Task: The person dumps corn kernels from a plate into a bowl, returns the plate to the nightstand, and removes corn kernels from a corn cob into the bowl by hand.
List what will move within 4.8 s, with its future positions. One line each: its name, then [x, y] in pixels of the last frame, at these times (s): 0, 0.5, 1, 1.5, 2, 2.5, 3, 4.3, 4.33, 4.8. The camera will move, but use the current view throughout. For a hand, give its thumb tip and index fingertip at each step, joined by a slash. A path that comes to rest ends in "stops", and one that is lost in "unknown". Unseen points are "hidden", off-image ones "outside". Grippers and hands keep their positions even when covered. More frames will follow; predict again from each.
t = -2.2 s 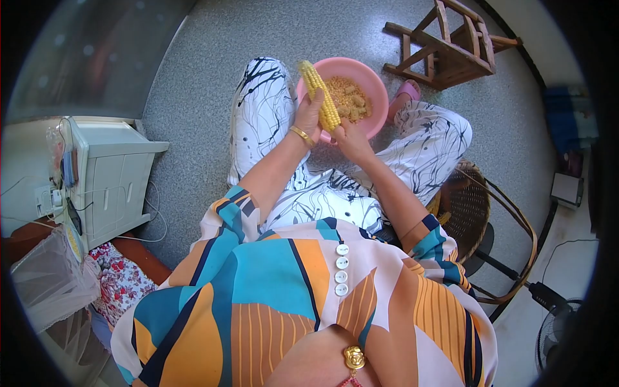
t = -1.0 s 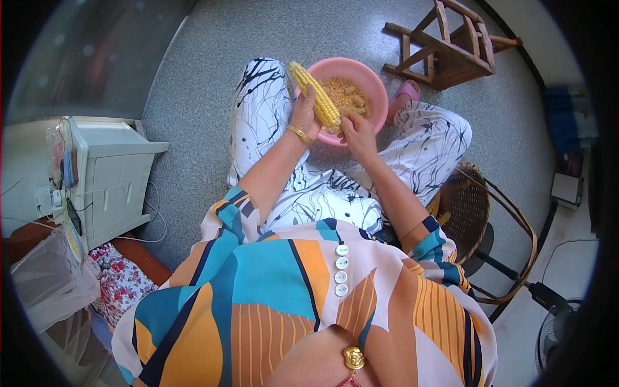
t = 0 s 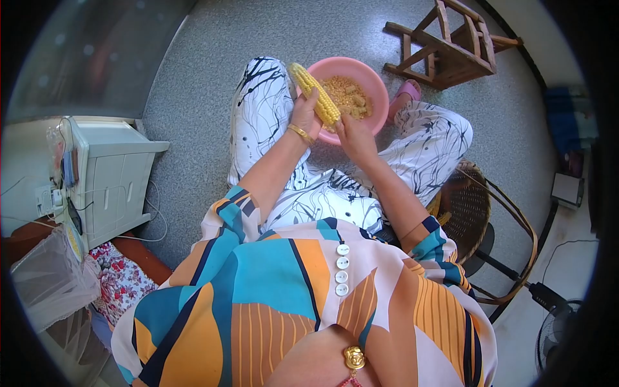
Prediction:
left hand: [313, 88]/[319, 85] [323, 92]/[322, 84] [317, 89]/[319, 83] [315, 89]/[318, 83] [315, 83]/[327, 88] [314, 86]/[326, 91] [313, 86]/[326, 91] [326, 95]/[326, 91] stops
right hand: [337, 123]/[344, 125] [338, 126]/[347, 127] [345, 121]/[348, 119] [345, 119]/[348, 118] [369, 102]/[364, 101] [375, 102]/[364, 98] [374, 105]/[370, 103] [336, 128]/[341, 127] stops

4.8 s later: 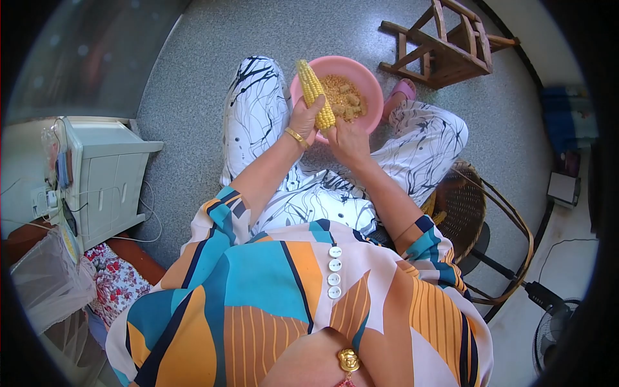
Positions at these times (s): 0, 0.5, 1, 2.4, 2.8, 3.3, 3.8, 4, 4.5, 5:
left hand: [322, 96]/[322, 91] [314, 92]/[318, 87] [310, 89]/[314, 84] [306, 89]/[318, 87] [309, 90]/[317, 88] [318, 94]/[318, 92] [312, 91]/[315, 89] [309, 88]/[313, 89] [311, 90]/[315, 92] [298, 86]/[318, 91]
right hand: [330, 128]/[337, 130] [335, 125]/[336, 115] [335, 121]/[339, 116] [336, 116]/[334, 119] [329, 122]/[332, 127] [329, 129]/[330, 126] [333, 128]/[336, 116] [333, 125]/[331, 117] [331, 127]/[332, 121] [339, 114]/[336, 115]

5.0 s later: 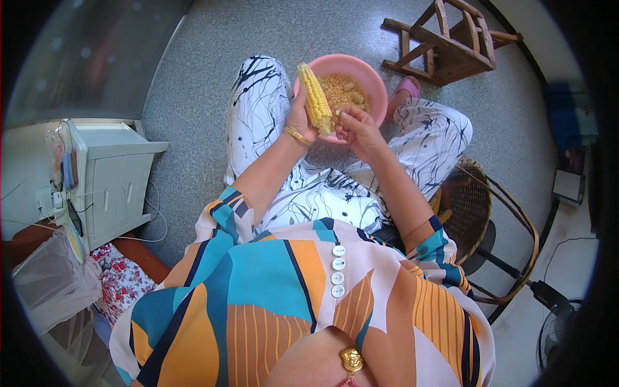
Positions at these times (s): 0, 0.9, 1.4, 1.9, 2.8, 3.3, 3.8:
yellow corn cob: [315, 98] [319, 96] [321, 97] [343, 95] [360, 97] stops
left hand: [300, 84]/[321, 89] [304, 86]/[320, 86] [310, 86]/[321, 85] [335, 100]/[337, 96] outside unknown
right hand: [342, 112]/[339, 113] [364, 101]/[363, 97] [370, 102]/[377, 89] [340, 111]/[340, 104] [362, 101]/[355, 97] unknown

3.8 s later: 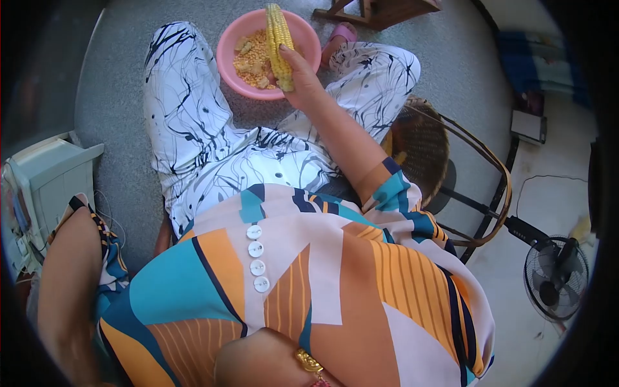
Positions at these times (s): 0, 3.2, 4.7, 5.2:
yellow corn cob: [280, 47] [281, 51] [283, 50] [266, 50]
right hand: [283, 47]/[275, 47] [284, 50]/[275, 50] [288, 51]/[279, 55] [285, 49]/[260, 55]

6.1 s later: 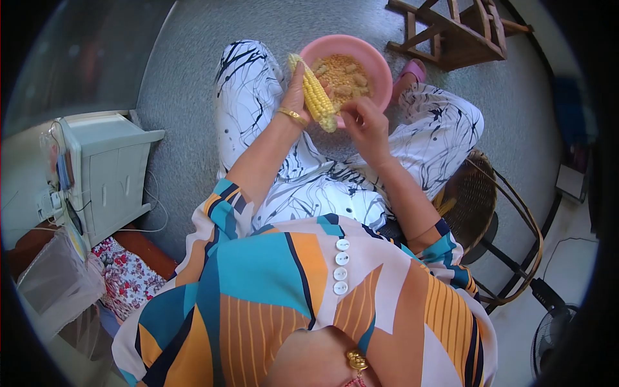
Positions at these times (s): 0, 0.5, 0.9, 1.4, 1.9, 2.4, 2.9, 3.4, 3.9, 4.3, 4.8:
yellow corn cob: [314, 93] [307, 84] [304, 82] [303, 82] [313, 80] [315, 82] [322, 78] [319, 79] stops
left hand: [297, 61]/[317, 73] [291, 58]/[307, 65] [291, 60]/[305, 65] [296, 61]/[305, 64] [310, 68]/[320, 63] [314, 71]/[324, 67] [321, 73]/[325, 64] [320, 73]/[324, 67] [322, 74]/[320, 70] [322, 74]/[322, 71] [324, 79]/[321, 74]
right hand: [347, 111]/[350, 109] [339, 109]/[338, 115] [332, 109]/[328, 118] [333, 112]/[331, 120] [339, 104]/[348, 100] [342, 108]/[352, 99] [354, 100]/[364, 92] [366, 94]/[373, 91] [366, 96]/[369, 89] [356, 100]/[359, 96] [354, 104]/[357, 103]

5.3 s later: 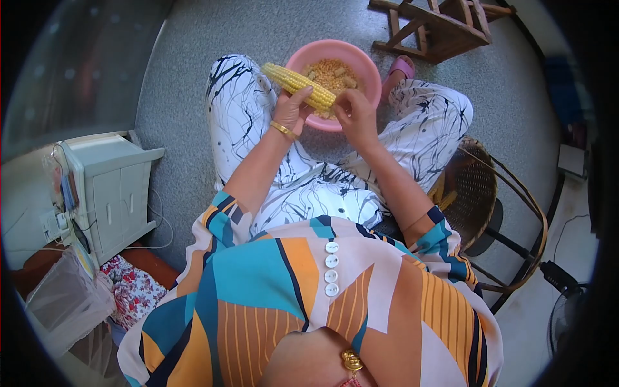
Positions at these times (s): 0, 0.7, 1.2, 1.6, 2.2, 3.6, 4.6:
left hand: [310, 89]/[304, 74] [309, 89]/[309, 76] [311, 91]/[309, 78] [314, 98]/[312, 81] [311, 98]/[309, 81] [304, 92]/[301, 77] [287, 79]/[304, 77]
right hand: [337, 108]/[342, 105] [342, 103]/[344, 100] [341, 108]/[344, 106] [342, 107]/[342, 106] [342, 106]/[341, 106] [342, 98]/[337, 108] [363, 88]/[363, 79]

